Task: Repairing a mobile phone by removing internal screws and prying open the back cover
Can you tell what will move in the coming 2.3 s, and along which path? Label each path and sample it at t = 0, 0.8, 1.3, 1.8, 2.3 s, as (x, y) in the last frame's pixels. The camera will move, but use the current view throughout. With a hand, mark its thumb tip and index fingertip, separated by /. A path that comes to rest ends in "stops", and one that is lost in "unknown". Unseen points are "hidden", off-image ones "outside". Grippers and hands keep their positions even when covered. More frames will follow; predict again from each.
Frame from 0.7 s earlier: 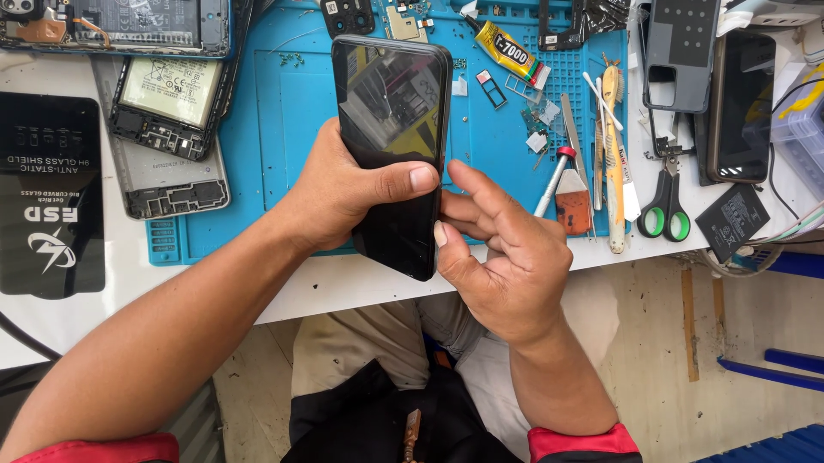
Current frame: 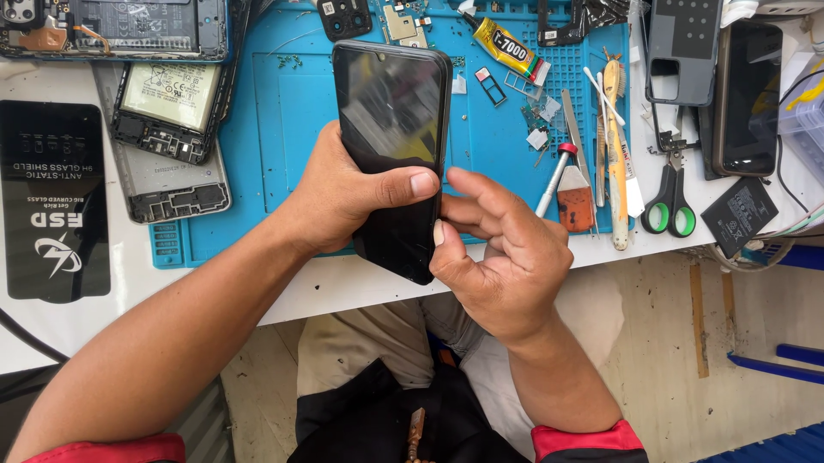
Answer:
black smartphone: (391, 156) (399, 170) (402, 172) stops
left hand: (432, 181)/(416, 155) (434, 197)/(433, 165) stops

